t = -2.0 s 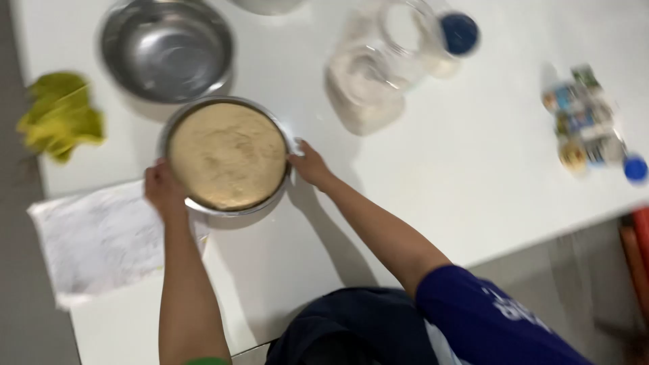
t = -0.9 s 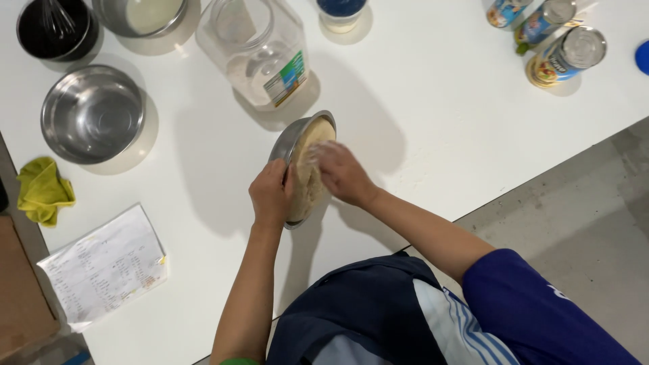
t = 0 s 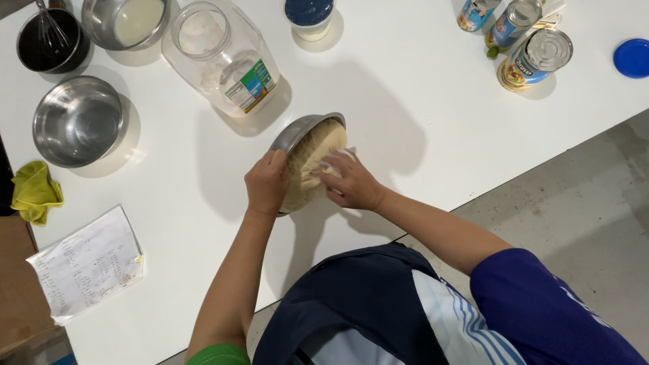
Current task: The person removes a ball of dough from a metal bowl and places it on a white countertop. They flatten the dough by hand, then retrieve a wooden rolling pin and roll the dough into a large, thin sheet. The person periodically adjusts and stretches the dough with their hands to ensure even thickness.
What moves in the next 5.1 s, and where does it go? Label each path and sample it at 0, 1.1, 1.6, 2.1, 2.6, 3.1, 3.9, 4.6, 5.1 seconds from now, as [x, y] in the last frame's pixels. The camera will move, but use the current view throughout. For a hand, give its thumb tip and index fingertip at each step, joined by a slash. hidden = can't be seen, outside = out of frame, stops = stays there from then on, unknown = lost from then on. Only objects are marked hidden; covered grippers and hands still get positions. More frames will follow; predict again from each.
stainless steel mixing bowl: [304, 154] [310, 139] [300, 138] [148, 141] [103, 155] [117, 151] [123, 154] stops
pale dough: [315, 164] [343, 176] [346, 179] [345, 181] [342, 162] [346, 163] [346, 158] [346, 172] [347, 169]
left hand: [282, 161]/[280, 165] [294, 155]/[297, 161] [277, 146]/[280, 153] [137, 176]/[133, 193] [117, 210]/[111, 211] [130, 201]/[137, 203] [351, 191]/[343, 168] [341, 164]/[335, 150] [324, 160]/[302, 149]
right hand: [330, 189]/[316, 174] [364, 193]/[357, 181] [349, 179]/[349, 170] [353, 195]/[347, 177] [302, 168]/[300, 145] [338, 154]/[341, 130] [345, 171]/[346, 145] [343, 165]/[337, 140] [345, 135]/[354, 115]

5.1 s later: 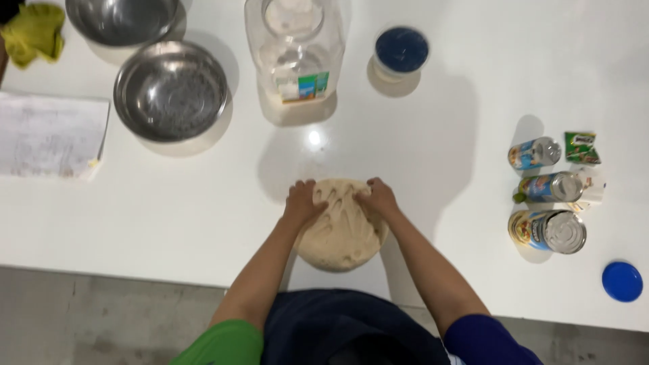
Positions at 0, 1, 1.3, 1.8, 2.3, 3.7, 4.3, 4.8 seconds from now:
pale dough: [340, 223] [316, 192] [317, 205] [322, 218] [324, 217] [330, 212] [329, 217] [330, 210]
left hand: [326, 205]/[313, 184] [290, 223]/[297, 210] [306, 210]/[309, 205] [317, 183]/[306, 163] [313, 168]/[309, 144] [312, 178]/[292, 155] [329, 192]/[319, 171] [332, 209]/[326, 186]
right hand: [355, 195]/[370, 183] [360, 227]/[356, 215] [344, 224]/[340, 212] [323, 191]/[328, 169] [334, 161]/[344, 141] [360, 187]/[376, 169] [331, 191]/[345, 170] [335, 210]/[346, 190]

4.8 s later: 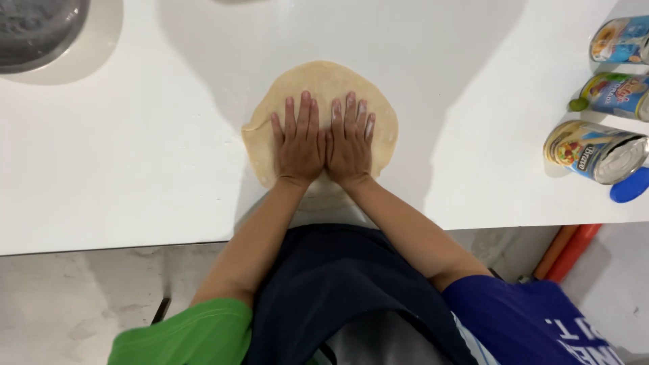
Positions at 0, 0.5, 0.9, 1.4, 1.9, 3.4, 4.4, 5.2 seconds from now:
pale dough: [320, 134] [313, 121] [310, 125] [311, 128] [309, 129] [311, 117] [311, 117] [305, 108]
left hand: [322, 131]/[311, 101] [322, 145]/[311, 115] [315, 153]/[306, 124] [308, 145]/[304, 124] [287, 111]/[279, 76] [239, 54]/[237, 64] [276, 125]/[266, 135] [227, 147]/[213, 155]
right hand: [327, 133]/[339, 102] [329, 139]/[339, 109] [318, 150]/[327, 118] [313, 146]/[315, 121] [297, 121]/[301, 85] [398, 61]/[396, 64] [357, 124]/[370, 124] [384, 141]/[383, 143]

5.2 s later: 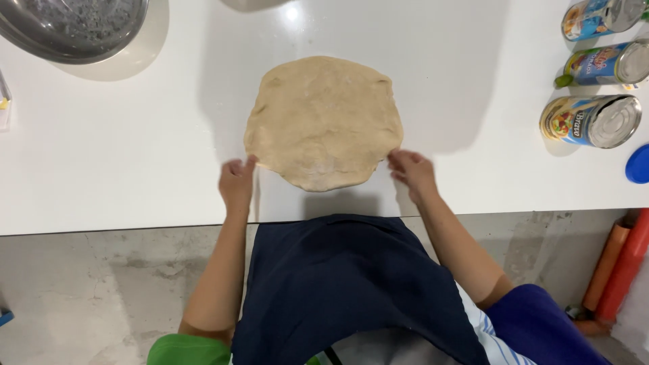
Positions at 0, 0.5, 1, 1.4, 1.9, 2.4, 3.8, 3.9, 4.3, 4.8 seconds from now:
pale dough: [323, 122] [323, 120] [319, 122] [321, 133] [325, 135] [327, 134] [337, 128] [337, 127] [342, 126] [334, 129]
left hand: [253, 155]/[240, 163] [310, 170]/[292, 173] [254, 167]/[254, 163] [264, 183]/[238, 160] [307, 165]/[296, 134] [306, 112]/[288, 78] [278, 73]/[278, 74] [278, 71]/[276, 72] [328, 96]/[320, 70] [329, 107]/[314, 71]
right hand: [395, 151]/[395, 154] [349, 165]/[360, 154] [385, 170]/[388, 160] [379, 180]/[387, 150] [357, 167]/[362, 139] [357, 115]/[368, 84] [394, 81]/[396, 79] [387, 70]/[391, 69] [365, 96]/[372, 69] [359, 98]/[375, 67]

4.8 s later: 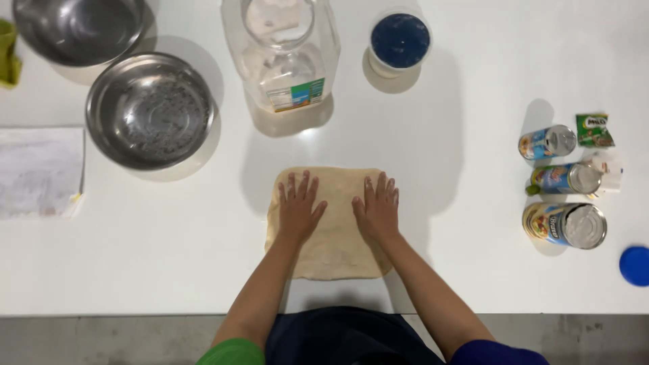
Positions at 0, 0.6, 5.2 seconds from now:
left hand: [327, 204]/[316, 176] [303, 248]/[290, 225] outside
right hand: [353, 198]/[366, 174] [320, 232]/[320, 207] outside

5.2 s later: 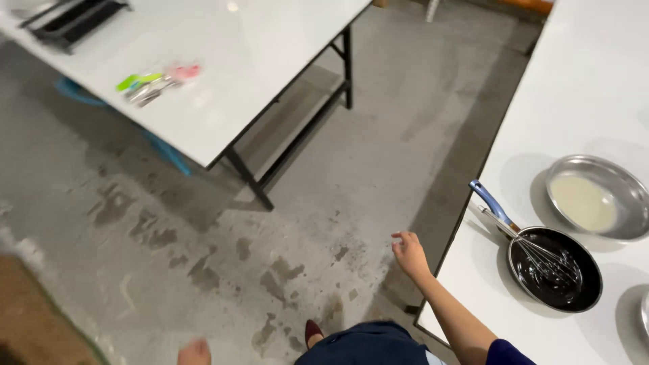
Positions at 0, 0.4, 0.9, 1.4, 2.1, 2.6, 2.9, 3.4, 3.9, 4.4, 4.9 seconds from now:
left hand: [207, 340]/[204, 344] [299, 195]/[297, 195] [266, 139]/[265, 137] outside outside outside [345, 8]/[340, 11] [389, 25]/[388, 30] [352, 48]/[350, 53] [266, 67]/[263, 70] [164, 95]/[161, 98]
right hand: [394, 243]/[393, 236] [428, 225]/[432, 221] [407, 118]/[408, 118] [449, 70]/[449, 73] outside unknown

